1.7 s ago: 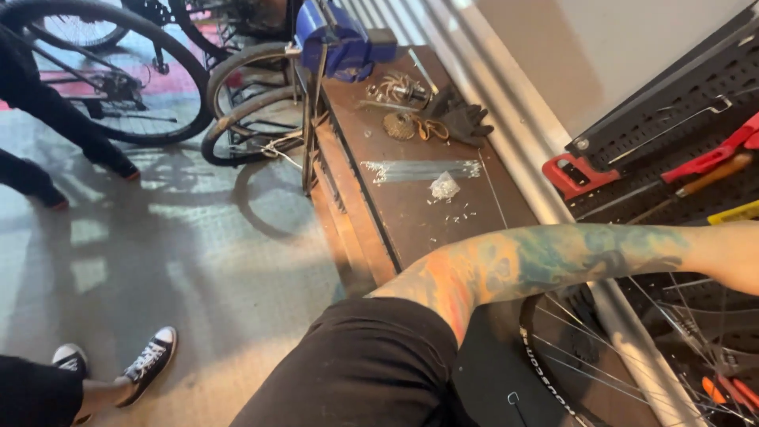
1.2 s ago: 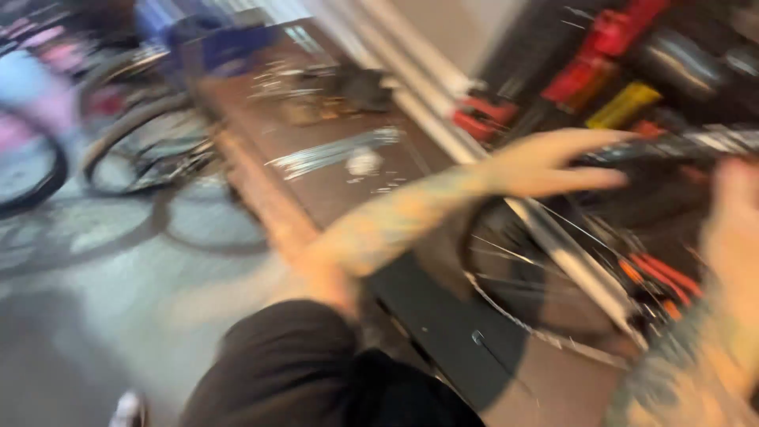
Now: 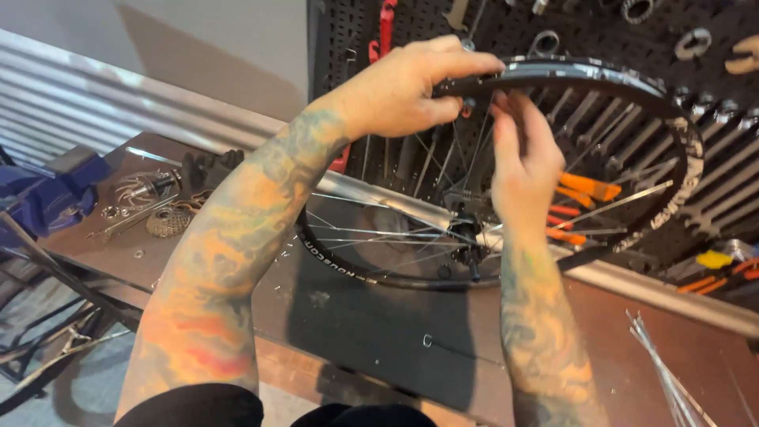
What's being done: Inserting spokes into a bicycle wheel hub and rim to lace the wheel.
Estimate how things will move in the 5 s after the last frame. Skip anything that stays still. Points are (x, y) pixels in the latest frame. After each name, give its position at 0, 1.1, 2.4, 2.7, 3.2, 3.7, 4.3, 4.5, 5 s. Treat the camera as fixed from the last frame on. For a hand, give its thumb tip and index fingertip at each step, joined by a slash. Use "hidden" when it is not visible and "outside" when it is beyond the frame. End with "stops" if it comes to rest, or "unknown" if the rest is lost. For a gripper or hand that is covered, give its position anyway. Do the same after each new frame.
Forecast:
black bicycle wheel with silver spokes: (480, 202) (482, 202) (481, 221) (489, 243) (491, 239) (489, 239) (486, 241) stops
left hand: (454, 106)/(498, 65) (454, 94)/(499, 64) (486, 64)/(501, 73) (513, 82)/(477, 80) (510, 79)/(511, 69) (502, 76)/(479, 85) (517, 91)/(485, 85) (516, 94)/(484, 92) (515, 81)/(493, 70)
right hand: (509, 117)/(506, 97) (494, 90)/(478, 89) (484, 117)/(481, 123) (483, 119)/(480, 130) (496, 119)/(492, 129) (491, 118)/(486, 129) (499, 113)/(489, 124) (498, 110)/(488, 121) (489, 113)/(484, 125)

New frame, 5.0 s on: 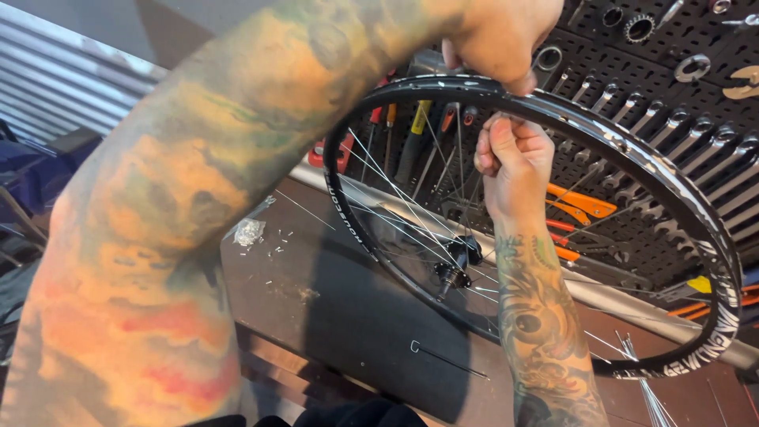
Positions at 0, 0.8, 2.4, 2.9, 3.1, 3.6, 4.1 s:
black bicycle wheel with silver spokes: (480, 240) (472, 245) (456, 245) (454, 248) (458, 248) (463, 233) (461, 225)
left hand: (522, 87)/(502, 76) (504, 91)/(468, 93) (484, 76)/(476, 93) (512, 99)/(505, 90) (496, 119)/(521, 89) (491, 109)/(518, 94) (488, 102)/(517, 85)
right hand: (495, 118)/(489, 129) (486, 117)/(482, 131) (475, 111)/(479, 136) (490, 109)/(489, 128) (504, 112)/(501, 128) (507, 117)/(500, 125) (515, 98)/(506, 104)

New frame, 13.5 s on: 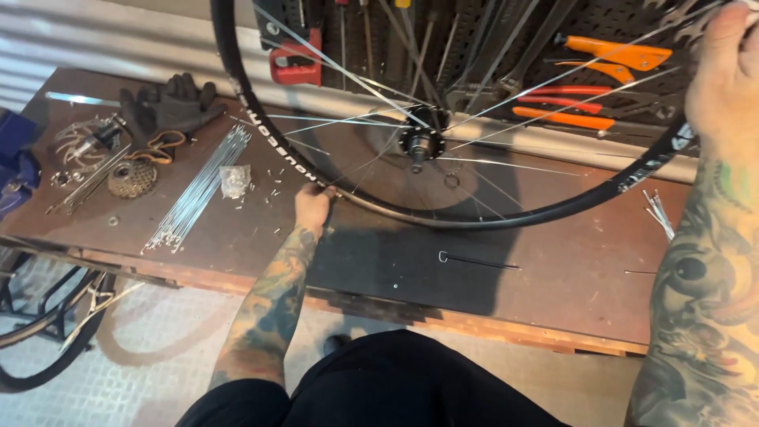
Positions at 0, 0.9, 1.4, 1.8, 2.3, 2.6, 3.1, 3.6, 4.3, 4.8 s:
black bicycle wheel with silver spokes: (433, 107) (417, 104) (413, 103) (400, 97) (449, 99) (461, 110) (465, 105) (496, 108) (469, 110) (499, 106)
left hand: (334, 187)/(331, 188) (406, 151)/(395, 110) (414, 149)/(399, 110) (414, 155)/(396, 109) (334, 131)/(333, 121) (349, 135)/(346, 129) (373, 95)/(366, 90) (272, 110)/(303, 114) outside (296, 73)/(302, 81)
right hand: (735, 13)/(721, 23) outside outside (647, 128)/(599, 117) (652, 163)/(597, 161) unknown

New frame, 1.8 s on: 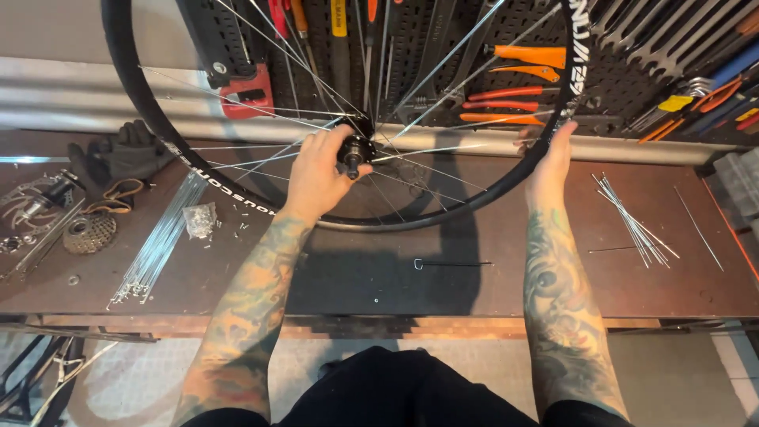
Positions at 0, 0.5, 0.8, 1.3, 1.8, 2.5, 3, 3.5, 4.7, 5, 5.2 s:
black bicycle wheel with silver spokes: (353, 119) (399, 115) (411, 124) (413, 119) (444, 119) (415, 123) (445, 116) (413, 118) (419, 118) stops
left hand: (374, 170)/(351, 129) (295, 157)/(292, 148) (309, 159)/(306, 154) (324, 119)/(317, 116) (230, 145)/(263, 145) outside (250, 107)/(257, 114) (200, 25)/(198, 24) (422, 159)/(412, 135) (424, 165)/(415, 139) (425, 169)/(417, 142)
right hand: (576, 120)/(536, 115) (588, 151)/(543, 155) unknown

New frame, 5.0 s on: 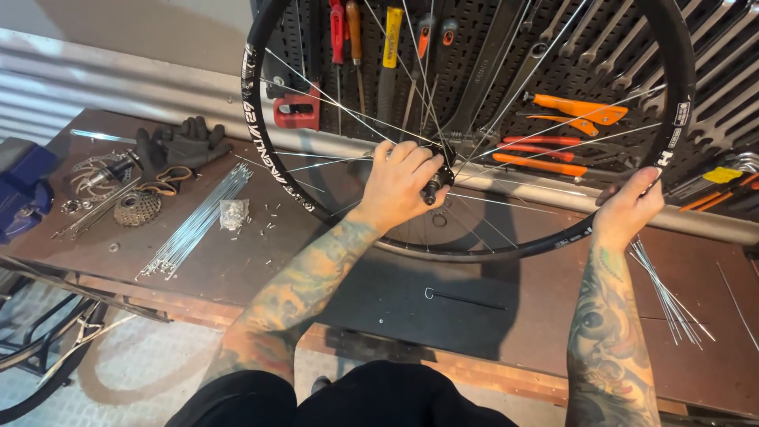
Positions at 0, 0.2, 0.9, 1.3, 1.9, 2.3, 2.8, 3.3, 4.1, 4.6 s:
black bicycle wheel with silver spokes: (451, 142) (452, 142) (443, 160) (519, 262) (583, 335) (606, 325) (608, 302) (445, 185) (395, 147) (397, 138)
left hand: (445, 187)/(439, 161) (445, 191)/(440, 164) outside (647, 149)/(629, 127) outside/(721, 272) outside outside (464, 32)/(479, 27) outside/(417, 11) outside/(409, 9)
right hand: (654, 170)/(629, 186) (656, 174)/(632, 192) (646, 237)/(628, 237) (555, 368)/(559, 355) (557, 416)/(574, 402) outside/(564, 408) (567, 407)/(573, 396) (600, 224)/(605, 223) (576, 112)/(570, 127) (581, 116)/(581, 130)

